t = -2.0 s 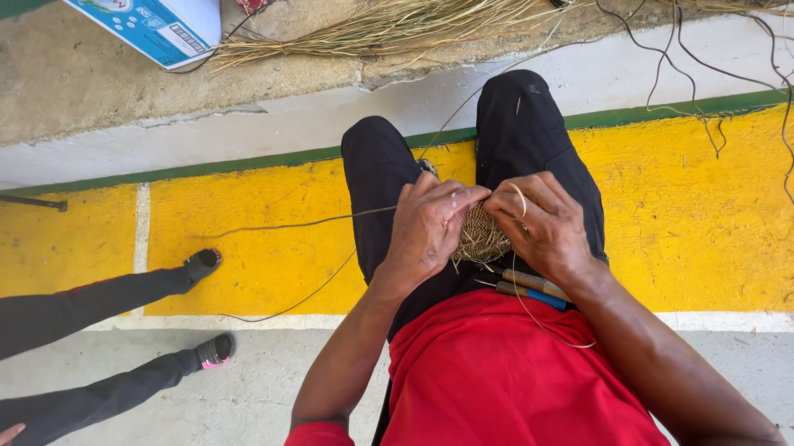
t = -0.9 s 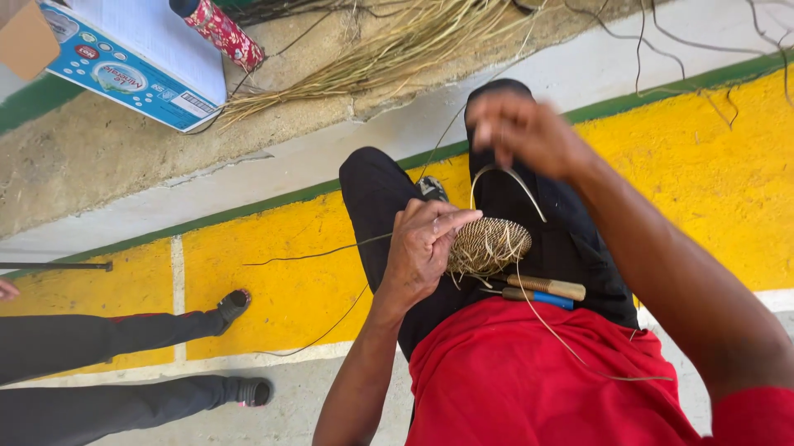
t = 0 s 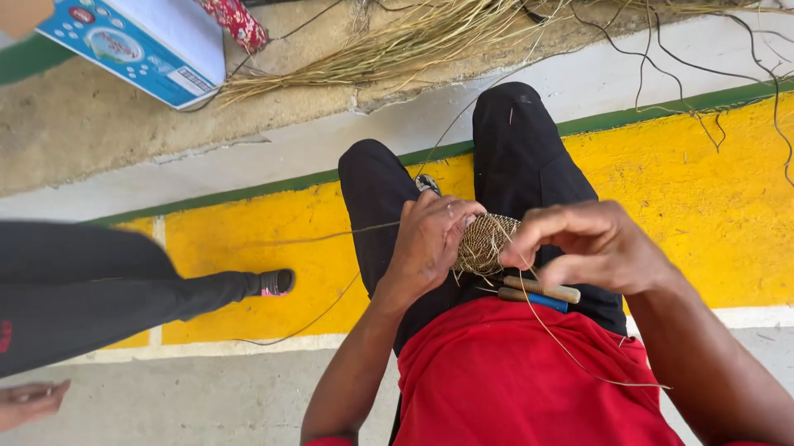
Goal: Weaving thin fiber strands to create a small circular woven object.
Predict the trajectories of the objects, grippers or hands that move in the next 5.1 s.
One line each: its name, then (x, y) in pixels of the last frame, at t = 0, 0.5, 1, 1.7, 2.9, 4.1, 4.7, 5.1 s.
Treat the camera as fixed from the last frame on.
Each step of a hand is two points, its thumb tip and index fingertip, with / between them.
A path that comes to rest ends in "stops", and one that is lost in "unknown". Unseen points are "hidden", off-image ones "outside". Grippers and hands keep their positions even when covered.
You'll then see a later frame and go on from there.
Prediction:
pale thin weaving strand: (514, 245) (496, 198) (482, 220) (491, 144) (490, 213) (482, 200) (472, 203) (438, 183)
right hand: (540, 271)/(515, 233) (499, 229)/(500, 216) (491, 228)/(484, 215) (482, 180)/(467, 169) (497, 238)/(495, 223) (489, 209)/(477, 195) (479, 199)/(468, 186) (461, 173)/(481, 177)

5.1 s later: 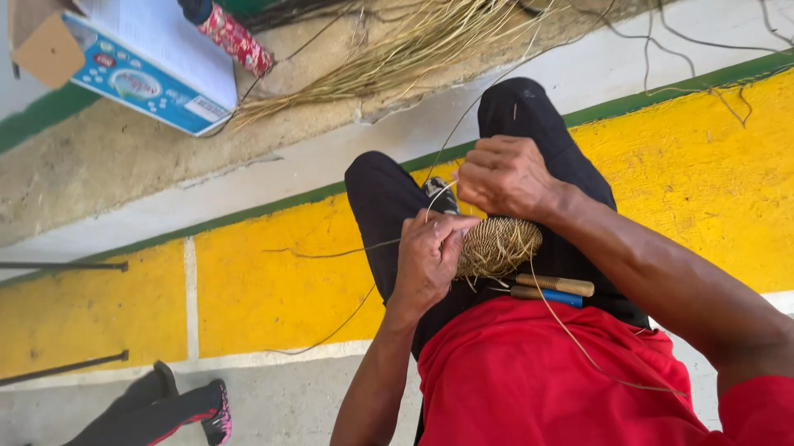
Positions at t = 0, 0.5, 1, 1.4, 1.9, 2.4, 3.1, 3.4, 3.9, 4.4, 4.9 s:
small round woven fiber disc: (496, 244) (480, 248) (486, 247) (486, 248) (482, 253) (484, 258) (506, 260) (506, 258) (511, 258) (506, 259) (473, 280)
pale thin weaving strand: (438, 195) (483, 236) (484, 208) (483, 211) (493, 219) (499, 237) (476, 238) (475, 203) (472, 220) (503, 188) (481, 239)
left hand: (464, 236)/(477, 226) (458, 228)/(468, 216) (457, 231)/(468, 217) (458, 232)/(468, 215) (461, 238)/(473, 218) (465, 246)/(478, 224) (474, 261)/(489, 242) (476, 258)/(489, 241) (478, 251)/(482, 241) (479, 256)/(482, 241) (439, 313)/(437, 304)
right hand: (459, 183)/(480, 185) (504, 271)/(495, 249) (490, 232)/(487, 219) (485, 231)/(487, 218) (486, 242)/(488, 228) (489, 249)/(492, 237) (484, 241)/(473, 233) (480, 182)/(473, 178) (470, 205)/(492, 209) (499, 250)/(501, 230) (515, 303)/(500, 293)

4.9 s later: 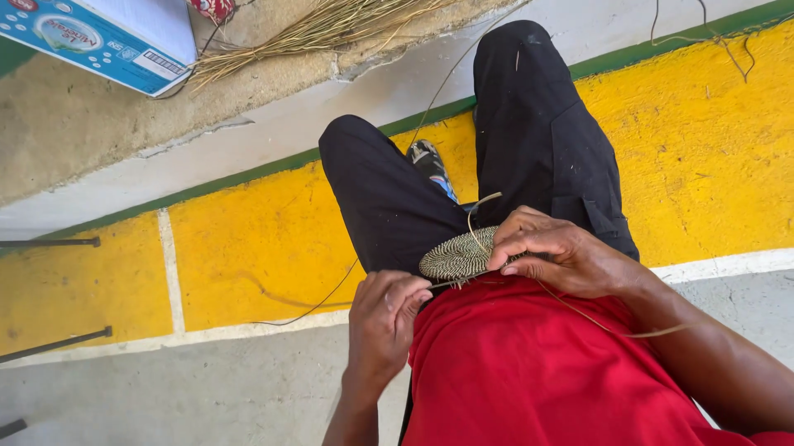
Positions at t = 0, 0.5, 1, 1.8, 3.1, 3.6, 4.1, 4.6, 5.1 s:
small round woven fiber disc: (464, 255) (467, 246) (464, 248) (473, 252) (492, 231) (489, 229) (494, 228) (476, 223) (475, 227)
pale thin weaving strand: (473, 211) (498, 185) (497, 175) (487, 184) (495, 178) (474, 155) (486, 145) (501, 200) (497, 188)
left hand: (429, 292)/(426, 282) (435, 267)/(430, 257) (415, 251)/(408, 248) (443, 272)/(458, 261) (474, 246)/(473, 227) (472, 218)/(476, 204) (474, 212)/(479, 200) (462, 196)/(479, 183) (458, 203)/(477, 183)
right hand: (508, 278)/(493, 268) (509, 264)/(493, 250) (505, 252)/(490, 238) (506, 245)/(491, 243) (498, 238)/(493, 220) (494, 199)/(487, 197) (489, 177)/(499, 198) (505, 233)/(502, 220) (495, 210)/(494, 199)

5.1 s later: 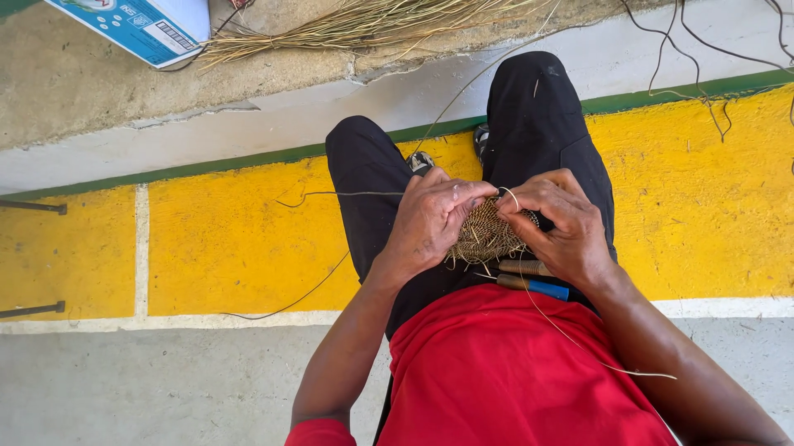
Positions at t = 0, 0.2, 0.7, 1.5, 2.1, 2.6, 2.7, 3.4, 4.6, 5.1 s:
small round woven fiber disc: (485, 230) (485, 230) (485, 230) (506, 231) (501, 233) (483, 228) (482, 231) (483, 233) (502, 235) (501, 234)
pale thin weaving strand: (511, 195) (509, 196) (502, 194) (484, 186) (480, 180) (511, 213) (502, 212) (503, 200) (485, 206) (479, 189)
left hand: (471, 205)/(492, 188) (470, 206)/(493, 188) (471, 200)/(489, 187) (483, 211)/(499, 202) (483, 203)/(482, 200) (469, 205)/(488, 193) (469, 205)/(489, 194) (460, 210)/(487, 194) (475, 227)/(496, 213) (476, 213)/(480, 199)
right hand: (505, 216)/(508, 205) (502, 215)/(504, 206) (495, 207)/(499, 199) (499, 173)/(488, 170) (489, 164)/(499, 173) (525, 234)/(519, 220) (514, 240)/(513, 220) (501, 219)/(506, 207) (495, 216)/(480, 208) (496, 168)/(482, 147)

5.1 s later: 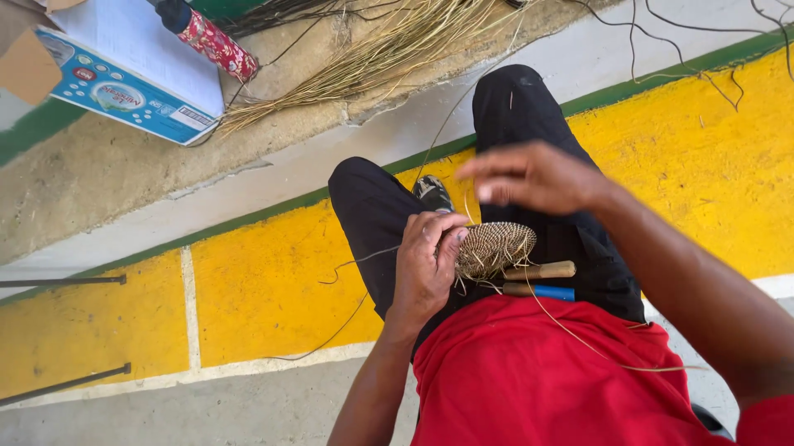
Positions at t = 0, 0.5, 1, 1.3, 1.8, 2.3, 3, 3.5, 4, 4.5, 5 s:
small round woven fiber disc: (493, 247) (490, 242) (483, 243) (483, 245) (484, 247) (483, 248) (492, 260) (492, 265) (500, 263) (489, 264) (484, 271)
pale thin weaving strand: (468, 206) (455, 192) (485, 234) (486, 211) (488, 213) (485, 220) (486, 242) (482, 265) (467, 241) (478, 235) (501, 249)
left hand: (465, 230)/(467, 216) (461, 227)/(465, 220) (455, 230)/(470, 212) (458, 231)/(472, 210) (465, 236)/(475, 213) (464, 242)/(475, 215) (465, 253)/(479, 232) (478, 270)/(479, 253) (476, 254)/(473, 250) (473, 257)/(470, 249) (487, 284)/(466, 274)
right hand: (480, 184)/(464, 167) (460, 186)/(482, 189) (505, 261)/(495, 249) (490, 231)/(494, 218) (490, 231)/(496, 219) (492, 234)/(491, 221) (497, 244)/(488, 232) (492, 248)/(493, 246) (460, 230)/(492, 222) (493, 266)/(490, 242) (512, 291)/(506, 272)

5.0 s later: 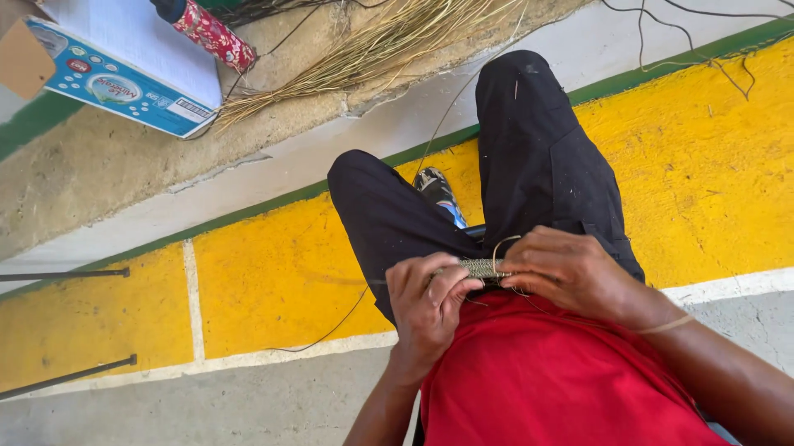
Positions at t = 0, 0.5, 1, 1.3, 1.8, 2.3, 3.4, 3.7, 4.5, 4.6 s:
small round woven fiber disc: (481, 268) (493, 252) (485, 243) (485, 243) (482, 244) (498, 246) (490, 242) (489, 243) (494, 249) (495, 253)
pale thin weaving strand: (499, 245) (483, 208) (497, 215) (496, 217) (474, 222) (482, 212) (490, 213) (492, 216) (477, 214) (483, 219)
left hand: (484, 281)/(463, 271) (472, 237)/(478, 230) (458, 237)/(487, 212) (456, 237)/(488, 214) (453, 238)/(482, 211) (463, 233)/(486, 222) (467, 228)/(487, 210) (466, 229)/(489, 207) (471, 234)/(490, 222) (472, 236)/(491, 224)
right hand: (510, 288)/(504, 268) (486, 223)/(498, 227) (503, 241)/(504, 228) (504, 239)/(507, 227) (489, 242)/(486, 221) (488, 205)/(484, 199) (498, 237)/(503, 223) (500, 232)/(504, 221) (495, 219)/(481, 208) (495, 224)/(482, 217)

